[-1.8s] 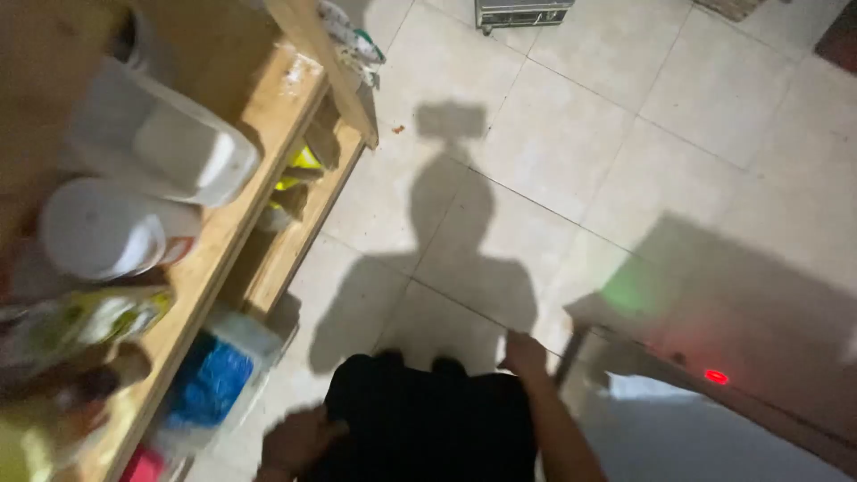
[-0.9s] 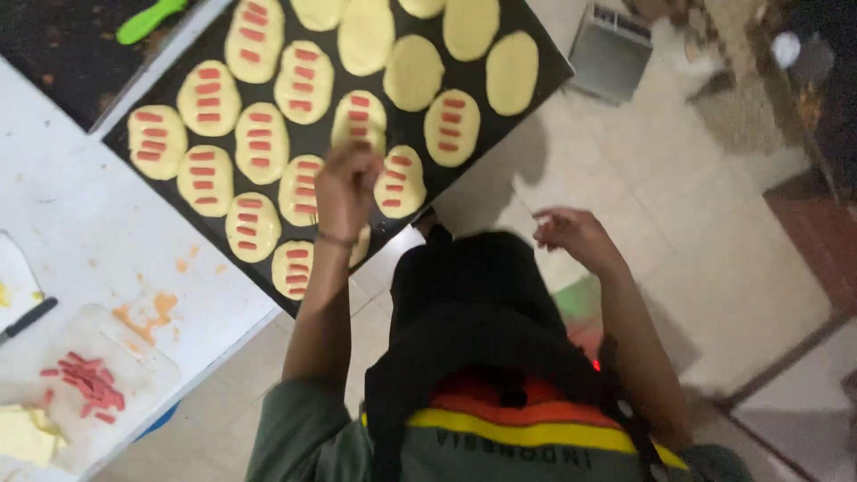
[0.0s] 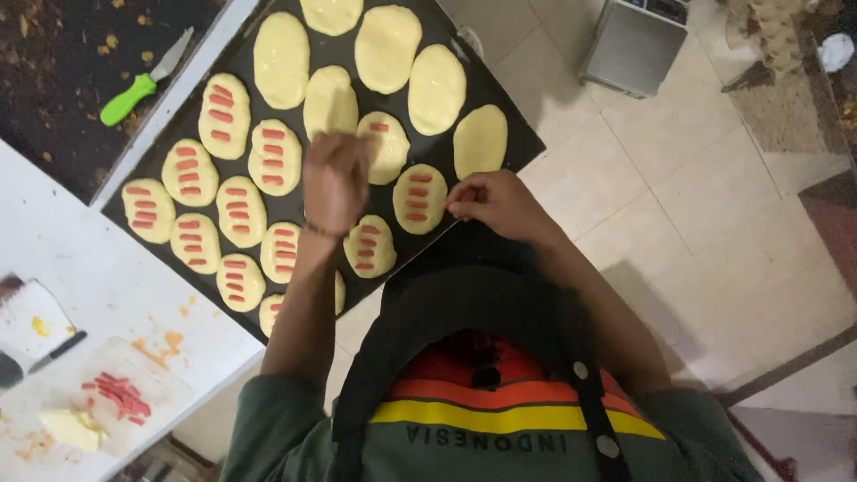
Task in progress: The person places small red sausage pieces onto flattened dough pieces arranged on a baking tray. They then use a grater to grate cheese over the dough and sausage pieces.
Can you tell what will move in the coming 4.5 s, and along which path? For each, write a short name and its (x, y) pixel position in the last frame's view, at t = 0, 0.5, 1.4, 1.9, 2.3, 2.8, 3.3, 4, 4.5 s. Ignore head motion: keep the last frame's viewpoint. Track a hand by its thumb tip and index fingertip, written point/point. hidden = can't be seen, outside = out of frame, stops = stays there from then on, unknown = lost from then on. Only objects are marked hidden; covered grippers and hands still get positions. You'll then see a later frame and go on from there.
bunch of red sausage pieces: (120, 395) (120, 395) (120, 395) (120, 395) (120, 395) (120, 395) (111, 396) (105, 406) (120, 380)
left hand: (368, 150)/(370, 156) (372, 148)/(375, 147) (389, 169)/(387, 164) (370, 154)/(384, 155) (388, 195)/(393, 187) (330, 197)/(330, 204) (109, 398)/(68, 435) (64, 431)/(69, 423) (37, 445)/(56, 425)
right hand: (447, 210)/(449, 203) (424, 161)/(415, 142) (395, 168)/(394, 151) (418, 189)/(415, 151) (398, 196)/(387, 142) (397, 187)/(401, 168) (168, 410)/(158, 396) (145, 439)/(140, 430) (74, 386)/(76, 399)

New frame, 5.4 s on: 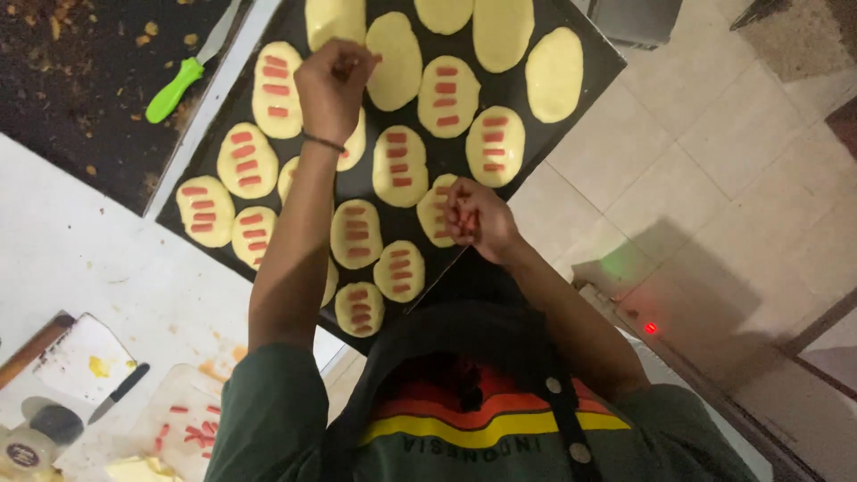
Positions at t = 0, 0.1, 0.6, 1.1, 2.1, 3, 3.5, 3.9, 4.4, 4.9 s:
bunch of red sausage pieces: (465, 220) (483, 214) (486, 199) (488, 201) (457, 187) (457, 210) (457, 229) (454, 185) (452, 187) (444, 147)
red sausage piece: (375, 59) (386, 39) stops
left hand: (372, 59)/(367, 66) (386, 33)/(380, 41) (383, 14)/(397, 16) (403, 43)/(402, 42) (405, 61)/(406, 52) (385, 236)/(389, 236) (443, 285)/(426, 238) (419, 150)/(422, 151) (384, 84)/(391, 83) (374, 95)/(384, 92)
right hand: (460, 216)/(455, 210) (481, 206)/(474, 200) (478, 180)/(455, 178) (478, 195)/(480, 197) (461, 208)/(456, 183) (496, 350)/(513, 338) (425, 238)/(450, 238) (459, 162)/(463, 174) (446, 189)/(440, 174) (425, 147)/(418, 125)

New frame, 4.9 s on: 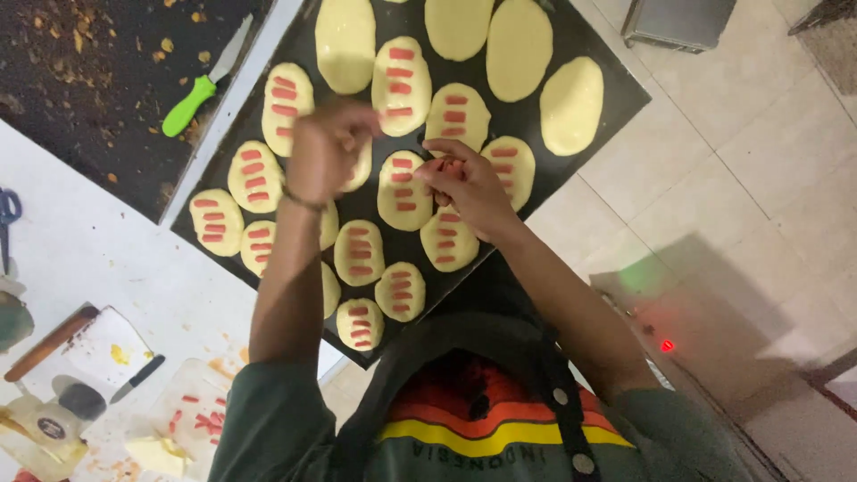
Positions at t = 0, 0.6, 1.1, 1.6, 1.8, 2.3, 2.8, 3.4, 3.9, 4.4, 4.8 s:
bunch of red sausage pieces: (450, 170) (451, 162) (436, 143) (432, 165) (432, 161) (400, 172) (395, 174) (401, 166) (416, 161) (486, 113) (534, 92)
red sausage piece: (376, 125) (348, 0) stops
red sausage piece: hidden hidden (334, 58) (347, 31) stops
red sausage piece: hidden hidden hidden (406, 173) (400, 171) (346, 50) stops
red sausage piece: hidden hidden hidden hidden hidden hidden hidden (381, 157) (339, 63) (346, 56) (351, 51)
left hand: (376, 121)/(386, 121) (331, 8)/(353, 15) (337, 54)/(343, 47) (339, 16)/(346, 17) (358, 104)/(368, 109) (339, 49)/(339, 43) (389, 173)/(400, 153) (376, 153)/(381, 144) (335, 56)/(343, 62) outside outside
right hand: (427, 176)/(422, 150) (424, 167)/(419, 162) (412, 157)/(417, 141) (406, 173)/(408, 170) (400, 167)/(403, 165) (393, 169)/(386, 144) (388, 177)/(390, 158) (396, 162)/(398, 151) (405, 154)/(402, 159) (478, 86)/(462, 70) (503, 95)/(505, 86)

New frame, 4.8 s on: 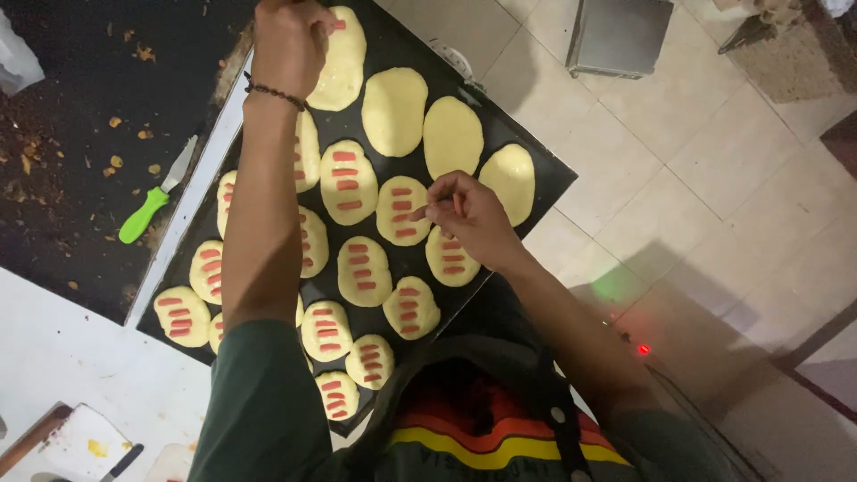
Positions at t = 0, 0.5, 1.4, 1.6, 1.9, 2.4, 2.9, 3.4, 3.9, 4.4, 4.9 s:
bunch of red sausage pieces: (457, 204) (426, 195) hidden hidden hidden hidden hidden hidden hidden hidden hidden
red sausage piece: hidden (388, 202) (329, 42) (329, 42) (329, 42) (329, 42) (329, 42) (329, 42) hidden hidden hidden
red sausage piece: hidden hidden hidden hidden hidden hidden (352, 153) (328, 87) hidden hidden hidden
left hand: (318, 13)/(333, 32) (397, 198)/(400, 199) (404, 224)/(414, 206) (399, 209)/(402, 205) (385, 174)/(391, 175) (313, 63)/(323, 73) (343, 154)/(354, 159) (308, 79)/(315, 99) (168, 469)/(154, 469) outside outside
right hand: (429, 207)/(429, 201) (398, 199)/(414, 191) (408, 213)/(401, 156) (410, 210)/(405, 159) (427, 190)/(426, 152) (404, 208)/(407, 212) (402, 197)/(390, 201) (422, 211)/(408, 224) (252, 389)/(246, 376) outside outside/(183, 471)

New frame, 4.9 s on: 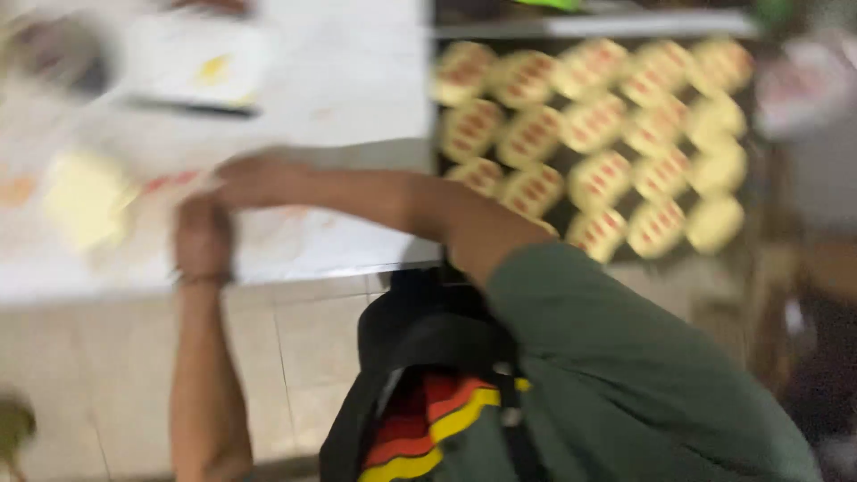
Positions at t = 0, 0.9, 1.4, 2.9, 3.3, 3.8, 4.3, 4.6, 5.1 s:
bunch of red sausage pieces: hidden hidden hidden hidden (207, 181) (186, 170) (173, 180) (176, 183) (176, 195)
left hand: (212, 210)/(216, 205) (224, 190)/(223, 193) (226, 171)/(226, 182) (200, 202)/(196, 197) (141, 204)/(149, 207) (137, 197)/(140, 203) (158, 175)/(162, 167) (154, 165)/(154, 159) (156, 189)/(162, 179)
right hand: (221, 202)/(214, 181) (228, 177)/(235, 177) (227, 160)/(210, 152) (239, 204)/(230, 196) (185, 172)/(187, 174) (188, 184)/(191, 175) (176, 191)/(162, 176) (155, 197)/(177, 180) (162, 203)/(160, 188)

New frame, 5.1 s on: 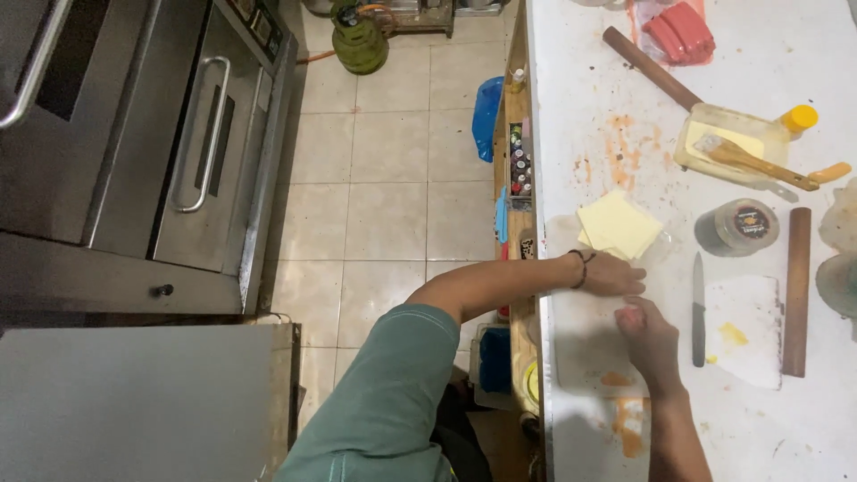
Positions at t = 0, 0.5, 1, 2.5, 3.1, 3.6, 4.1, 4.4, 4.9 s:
bunch of red sausage pieces: (628, 319) (693, 477) outside outside outside outside outside outside outside
left hand: (620, 290)/(626, 292) (598, 295)/(608, 290) outside outside outside outside outside outside outside
right hand: (624, 311)/(630, 304) (707, 471)/(699, 458) outside outside outside outside outside outside outside

